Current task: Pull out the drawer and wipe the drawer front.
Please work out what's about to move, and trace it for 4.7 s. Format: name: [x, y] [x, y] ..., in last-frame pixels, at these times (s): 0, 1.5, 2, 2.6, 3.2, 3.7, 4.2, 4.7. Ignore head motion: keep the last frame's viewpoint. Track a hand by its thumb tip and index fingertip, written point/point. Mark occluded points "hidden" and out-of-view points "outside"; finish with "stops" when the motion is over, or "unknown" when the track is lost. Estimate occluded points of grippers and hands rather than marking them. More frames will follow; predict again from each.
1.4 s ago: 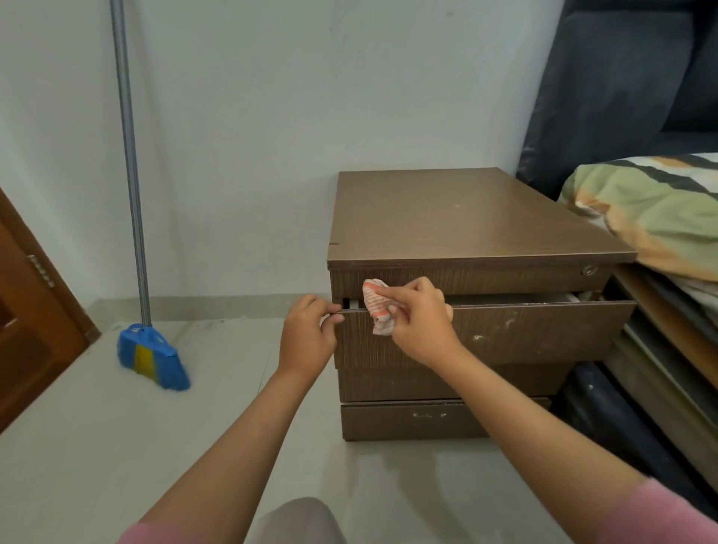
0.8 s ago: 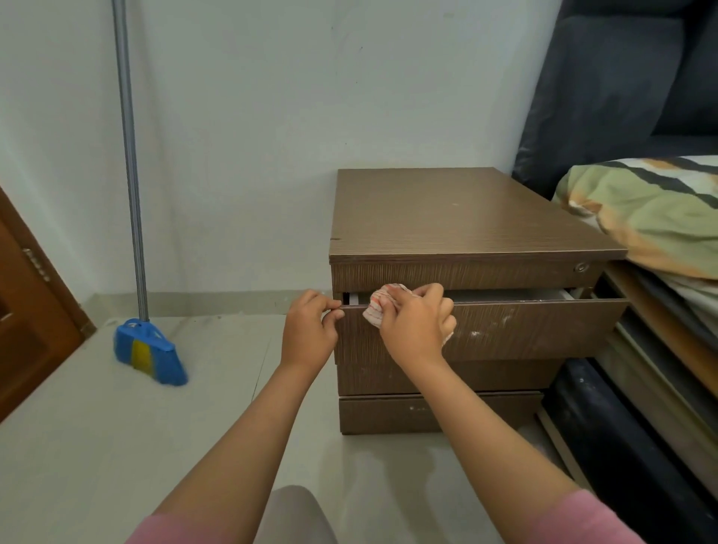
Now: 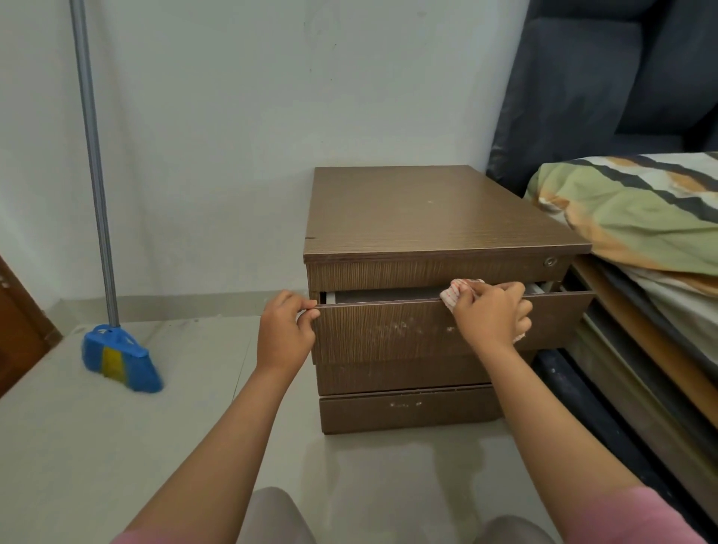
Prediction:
red and white striped cloth: [460, 294] [584, 309] [567, 292] [568, 285] [577, 322] [550, 298] [596, 311] [594, 319]
right hand: [468, 289]/[471, 295] [565, 311]/[596, 312] [542, 289]/[580, 286] [552, 289]/[575, 277] [561, 320]/[585, 320] [523, 299]/[558, 292] [580, 319]/[610, 314] [578, 325]/[603, 319]

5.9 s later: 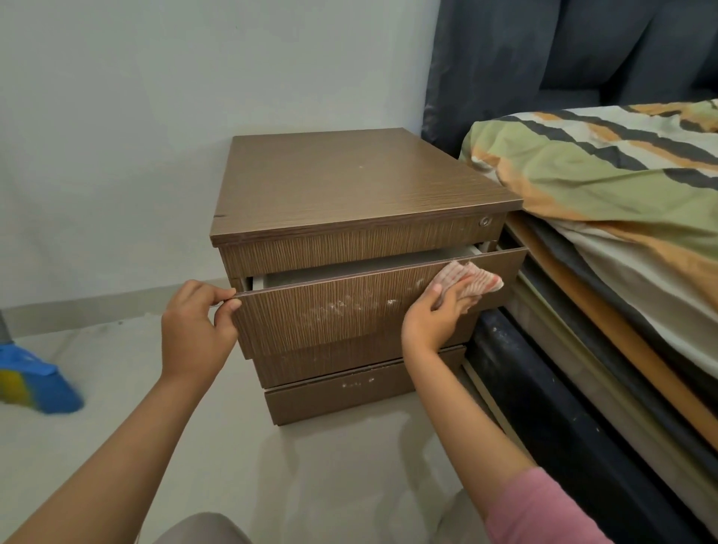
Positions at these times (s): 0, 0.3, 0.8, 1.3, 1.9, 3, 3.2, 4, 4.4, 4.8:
red and white striped cloth: [467, 280] [457, 294] [431, 305] [398, 317] [355, 330] [281, 317] [284, 337] [414, 276] [410, 270] [411, 276]
brown wood-grain drawer: [379, 304] [379, 303] [379, 305] [379, 303] [379, 301] [373, 302] [370, 300] [371, 292] [370, 286] [370, 286]
left hand: [230, 302]/[230, 300] [229, 302]/[229, 300] [231, 301]/[230, 299] [231, 301]/[230, 299] [232, 300]/[231, 296] [226, 297]/[234, 290] [224, 295]/[231, 289] [225, 288]/[230, 279] [230, 286]/[222, 267] [253, 354]/[250, 339]
right hand: [437, 286]/[468, 277] [433, 292]/[465, 287] [406, 307]/[440, 301] [370, 318]/[408, 310] [327, 332]/[369, 320] [239, 328]/[284, 306] [249, 350]/[289, 325] [379, 285]/[421, 269] [374, 277]/[417, 263] [384, 282]/[406, 270]

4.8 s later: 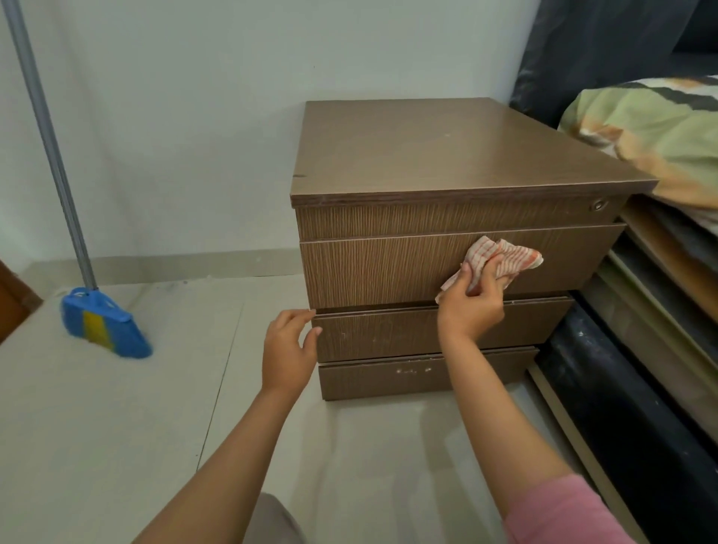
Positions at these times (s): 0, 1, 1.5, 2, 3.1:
red and white striped cloth: [499, 261] [392, 345] [367, 331] [458, 325] [573, 317]
brown wood-grain drawer: [435, 330] [449, 345] [449, 348] [447, 347] [445, 344]
left hand: [317, 327]/[314, 311] [313, 336]/[318, 327] [312, 338]/[315, 332] stops
right hand: [466, 266]/[492, 255] [377, 349]/[401, 331] [344, 328]/[367, 315] [441, 320]/[463, 315] [555, 308]/[572, 306]

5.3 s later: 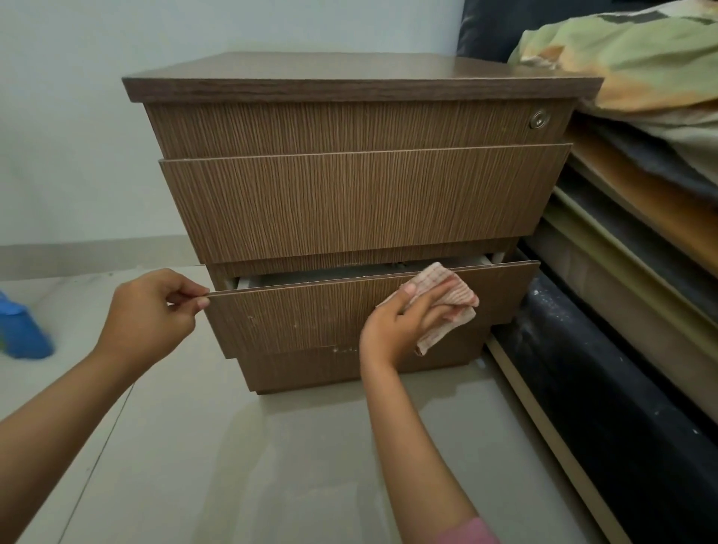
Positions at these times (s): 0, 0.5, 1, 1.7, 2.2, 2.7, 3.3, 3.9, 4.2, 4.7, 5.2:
red and white striped cloth: [440, 301] [436, 297] [393, 325] [353, 335] [319, 329] [297, 318] [334, 329] [303, 337] [375, 320] [385, 307] [387, 303]
brown wood-grain drawer: [374, 311] [373, 311] [373, 311] [370, 313] [370, 315] [369, 315] [366, 315] [368, 316] [372, 304] [373, 297] [370, 297]
left hand: [202, 299]/[207, 294] [202, 299]/[206, 295] [201, 301]/[205, 297] [200, 302]/[204, 297] [200, 301]/[205, 297] [200, 299]/[206, 294] [201, 298]/[206, 294] [198, 297]/[205, 294] [198, 290]/[205, 285] [203, 281]/[210, 273] [218, 321]/[210, 317]
right hand: [415, 285]/[453, 281] [414, 283]/[453, 278] [370, 314]/[410, 310] [328, 320]/[370, 317] [281, 316]/[328, 304] [258, 303]/[309, 292] [305, 314]/[350, 310] [262, 324]/[312, 311] [349, 308]/[391, 303] [357, 294]/[401, 287] [358, 291]/[399, 284]

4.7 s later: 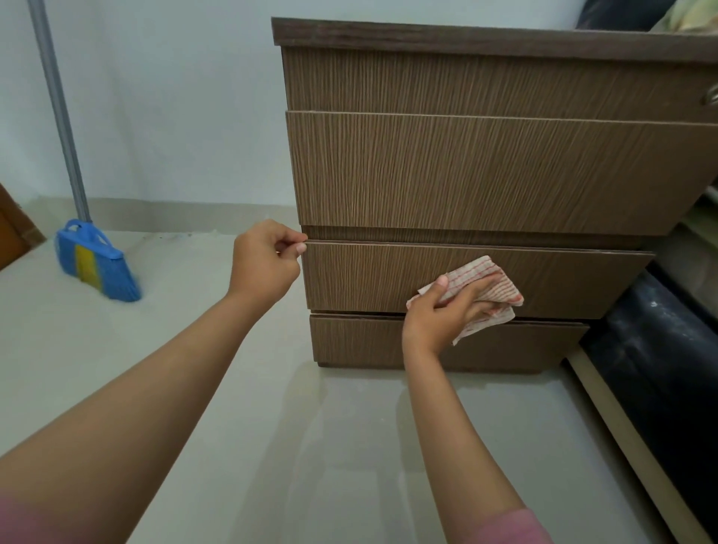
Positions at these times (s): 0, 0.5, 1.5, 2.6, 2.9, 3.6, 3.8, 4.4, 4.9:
red and white striped cloth: [477, 295] [477, 291] [377, 336] [456, 347] [485, 348] [561, 347] [579, 347] [574, 362] [532, 354]
left hand: [297, 242]/[303, 236] [302, 285]/[294, 280] [310, 329]/[314, 326] stops
right hand: [447, 277]/[497, 276] [448, 274]/[493, 273] [355, 330]/[390, 323] [422, 328]/[455, 325] [451, 329]/[485, 326] [524, 331]/[555, 328] [543, 332]/[577, 328] [567, 350]/[596, 360] [520, 340]/[554, 347]

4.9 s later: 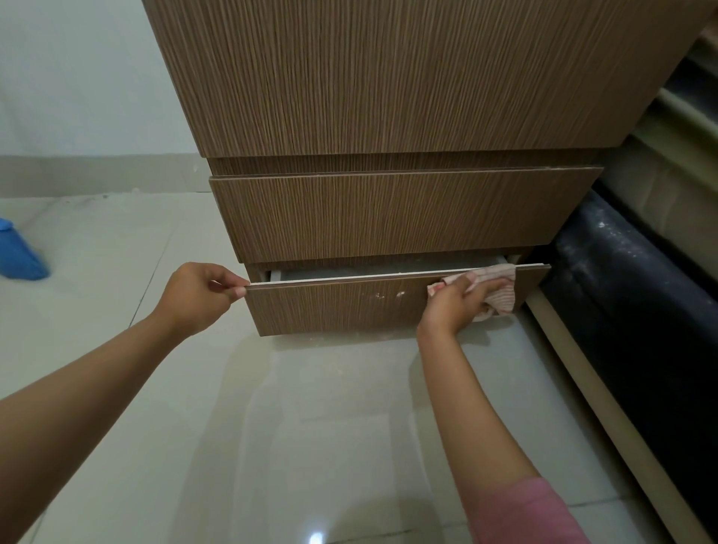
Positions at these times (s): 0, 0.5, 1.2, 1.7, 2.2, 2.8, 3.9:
red and white striped cloth: [485, 289] [470, 297] [418, 299] [405, 309] [345, 313] [325, 310] [343, 318]
right hand: [472, 276]/[506, 280] [462, 283]/[493, 290] [401, 281]/[442, 282] [387, 294]/[432, 291] [317, 296]/[368, 296] [291, 291]/[345, 292] [312, 308]/[359, 309]

